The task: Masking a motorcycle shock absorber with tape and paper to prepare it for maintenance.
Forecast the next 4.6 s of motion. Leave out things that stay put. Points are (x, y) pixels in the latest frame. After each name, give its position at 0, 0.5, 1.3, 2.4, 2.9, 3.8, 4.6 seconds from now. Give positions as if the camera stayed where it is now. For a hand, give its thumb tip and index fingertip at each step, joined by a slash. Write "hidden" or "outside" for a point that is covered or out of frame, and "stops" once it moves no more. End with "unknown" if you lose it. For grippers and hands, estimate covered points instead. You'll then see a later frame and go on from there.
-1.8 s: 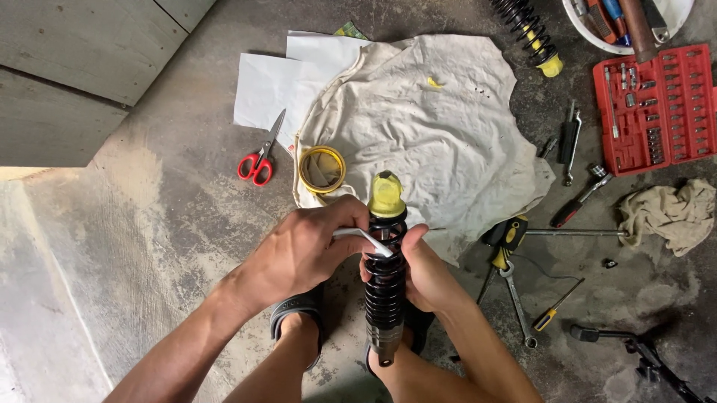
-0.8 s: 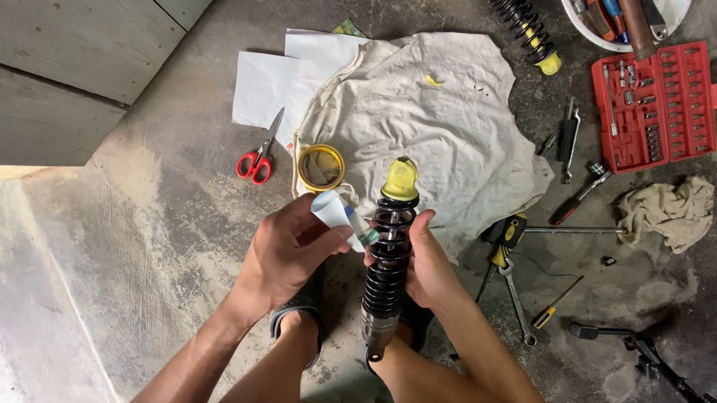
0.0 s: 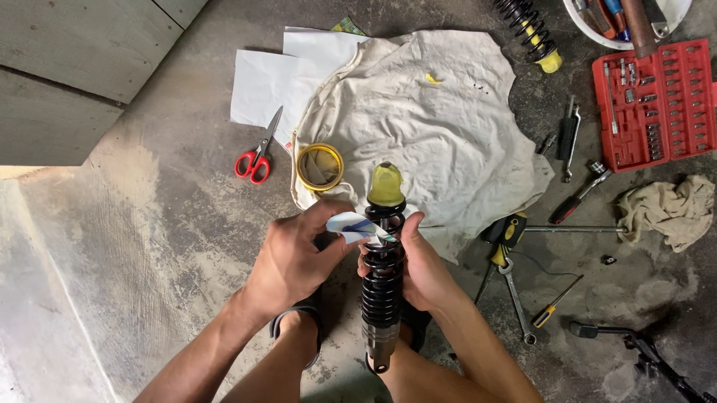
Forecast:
black coil shock absorber with yellow-taped end: (382, 266) (383, 269) (389, 264) (401, 253) (391, 254) (389, 263) (383, 269)
folded white paper strip with blue-green print: (360, 227) (354, 221) (349, 223) (352, 235) (341, 220) (364, 225) (376, 235)
left hand: (346, 241)/(346, 211) (352, 228)/(348, 220) (341, 235)/(340, 219) (358, 237)/(348, 210) (343, 227)/(345, 203) (365, 235)/(365, 202) (353, 240)/(373, 221)
right hand: (423, 216)/(365, 235) (421, 218)/(365, 238) (434, 215)/(374, 241) (382, 243)/(389, 225) (368, 257)/(371, 238) (427, 215)/(371, 234) (413, 212)/(368, 228)

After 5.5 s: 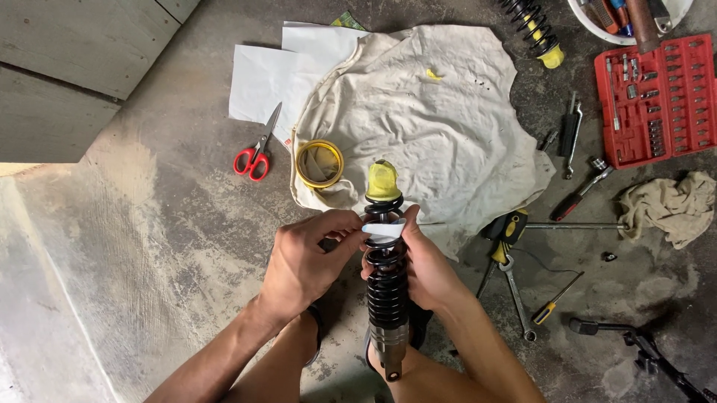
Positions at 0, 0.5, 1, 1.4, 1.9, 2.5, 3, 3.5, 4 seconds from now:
black coil shock absorber with yellow-taped end: (387, 269) (391, 269) (392, 263) (393, 260) (393, 255) (394, 253) (384, 259) (378, 264) (373, 264)
folded white paper strip with blue-green print: (383, 229) (384, 232) (388, 222) (390, 222) (389, 225) (394, 234) (386, 241) (379, 249) (374, 249)
left hand: (362, 236)/(359, 227) (362, 248)/(362, 240) (361, 275)/(384, 241) (370, 277)/(388, 237) (372, 281)/(388, 238) (373, 256)/(378, 241) (370, 249)/(373, 226) (369, 250)/(371, 227) (359, 255)/(357, 230)
right hand: (419, 210)/(366, 227) (426, 203)/(366, 225) (429, 202)/(377, 213) (430, 203)/(381, 213) (430, 204)/(381, 211) (435, 211)/(384, 213) (415, 219)/(377, 222) (401, 230)/(374, 218) (384, 248)/(368, 215)

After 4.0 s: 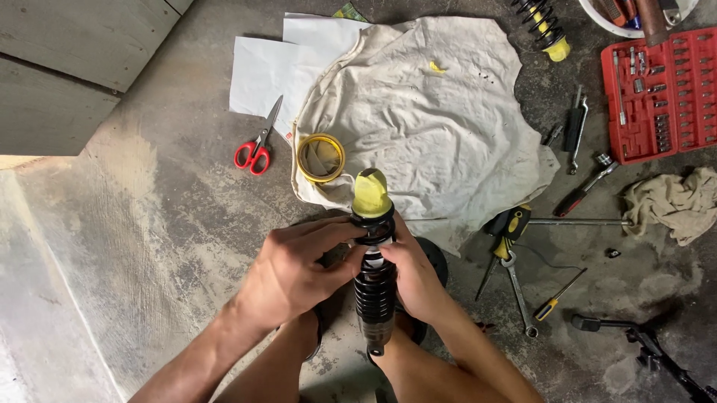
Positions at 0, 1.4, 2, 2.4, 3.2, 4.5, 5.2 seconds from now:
black coil shock absorber with yellow-taped end: (374, 263) (375, 268) (346, 261) (350, 255) (355, 263) (370, 264) (359, 270)
folded white paper strip with blue-green print: (375, 249) (374, 243) (359, 224) (361, 232) (384, 233) (395, 248) (368, 246)
left hand: (361, 256)/(359, 230) (389, 288)/(364, 218) (366, 247)/(357, 224) (362, 250)/(361, 222) (346, 232)/(373, 225) (374, 290)/(377, 238) (351, 252)/(385, 228)
right hand: (386, 247)/(369, 212) (388, 236)/(366, 223) (386, 228)/(400, 177) (373, 239)/(381, 177) (423, 187)/(409, 194) (446, 211)/(434, 210) (400, 264)/(393, 219)

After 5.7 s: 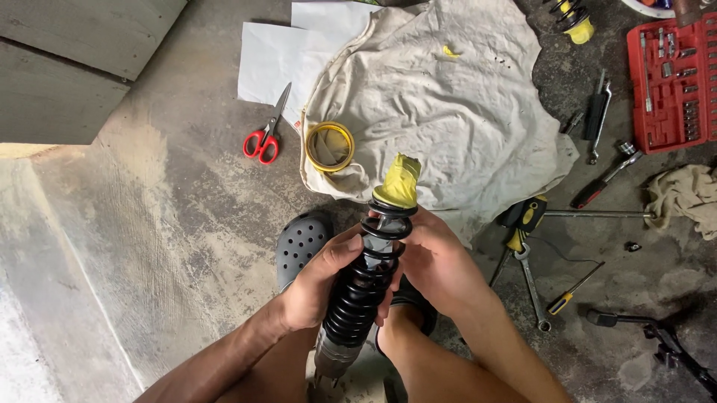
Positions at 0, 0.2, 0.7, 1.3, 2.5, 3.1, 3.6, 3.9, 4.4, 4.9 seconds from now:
black coil shock absorber with yellow-taped end: (370, 269) (370, 268) (394, 277) (424, 258) (434, 267) (435, 266) (439, 261) (444, 265) (453, 262) (453, 271)
folded white paper strip with blue-green print: (381, 240) (382, 236) (405, 246) (436, 217) (451, 217) (455, 225) (450, 243) (459, 248) (468, 244) (471, 233)
red-handled scissors: (269, 131) (269, 131) (269, 131) (269, 131) (400, 233) (397, 245) (376, 255) (383, 272) (390, 273) (344, 167)
left hand: (353, 241)/(398, 245) (355, 242)/(396, 244) (379, 233)/(417, 251) (282, 159)/(260, 138) (358, 262)/(389, 229) (374, 264)/(385, 232) (359, 271)/(365, 252) (362, 276)/(376, 279) (367, 275)/(383, 282) (327, 164)/(328, 161)
right hand: (404, 233)/(378, 215) (401, 227)/(377, 213) (428, 258)/(382, 231) (462, 207)/(415, 210) (474, 209)/(424, 222) (476, 219)/(424, 226) (470, 241)/(437, 214) (479, 250)/(440, 218) (486, 245)/(461, 220) (502, 229)/(456, 226)

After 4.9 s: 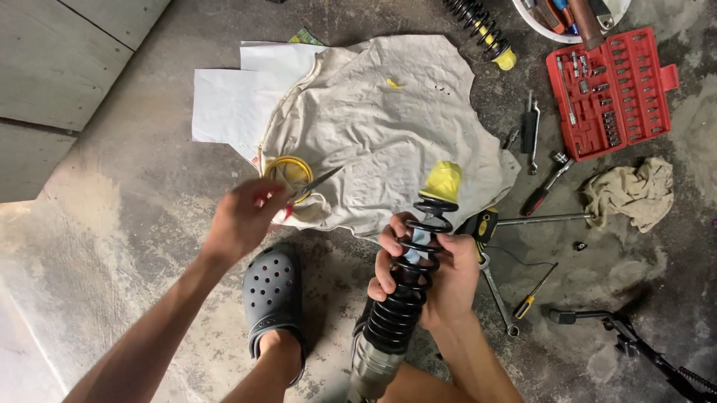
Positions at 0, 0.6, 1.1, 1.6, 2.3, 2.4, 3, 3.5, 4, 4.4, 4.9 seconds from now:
black coil shock absorber with yellow-taped end: (408, 280) (402, 276) (370, 262) (365, 251) (361, 243) (372, 249) (381, 245) (379, 248) (375, 243) (371, 254) (375, 281)
folded white paper strip with blue-green print: (419, 243) (412, 240) (386, 232) (372, 233) (365, 222) (379, 228) (384, 221) (384, 229) (372, 221) (357, 217) (355, 236)
red-handled scissors: (300, 194) (343, 136) stops
left hand: (284, 193)/(286, 190) (372, 279)/(391, 267) (375, 270)/(380, 265) (351, 257)/(366, 250) (342, 243)/(356, 233) (353, 249)/(364, 230) (382, 279)/(378, 233) (381, 284)/(372, 241) (362, 280)/(369, 232) (310, 250)/(356, 230) (319, 198)/(340, 194)
right hand: (445, 236)/(406, 238) (431, 229)/(391, 242) (410, 224)/(373, 217) (364, 274)/(371, 233) (381, 244)/(383, 222) (391, 250)/(395, 230) (376, 273)/(401, 240) (373, 283)/(397, 250) (358, 285)/(389, 235) (354, 289)/(378, 239) (369, 316)/(378, 254)

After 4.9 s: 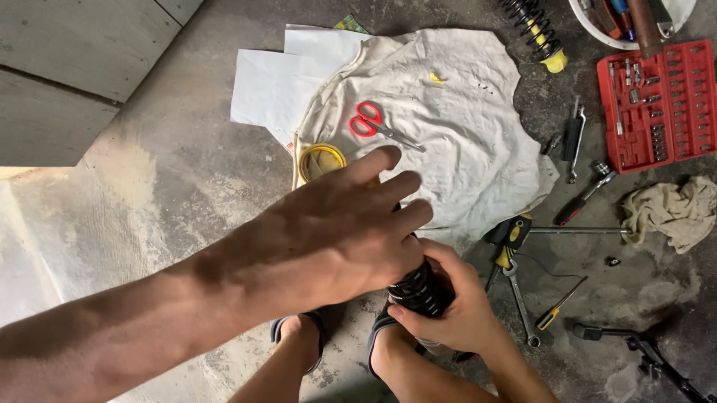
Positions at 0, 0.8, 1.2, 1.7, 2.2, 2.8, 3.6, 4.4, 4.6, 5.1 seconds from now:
black coil shock absorber with yellow-taped end: (411, 274) (391, 277) (390, 274) (423, 279) (436, 279) (419, 277) (423, 273) (422, 272) (419, 275) (414, 259)
folded white paper strip with blue-green print: (391, 227) (385, 260) (382, 256) (422, 261) (437, 262) (412, 254) (416, 250) (418, 248) (414, 253) (416, 238)
left hand: (369, 185)/(388, 183) (357, 291)/(368, 249) (346, 270)/(365, 246) (348, 257)/(373, 256) (364, 307)/(398, 251) (376, 259)/(393, 254) (369, 281)/(380, 255) (383, 256)/(396, 247) (381, 255)/(394, 253) (377, 300)/(398, 258)
right hand: (396, 309)/(410, 248) (386, 317)/(389, 259) (383, 310)/(385, 245) (440, 325)/(378, 255) (455, 322)/(390, 288) (447, 314)/(387, 282) (451, 313)/(392, 265) (450, 307)/(394, 276) (446, 311)/(394, 279) (414, 303)/(408, 240)

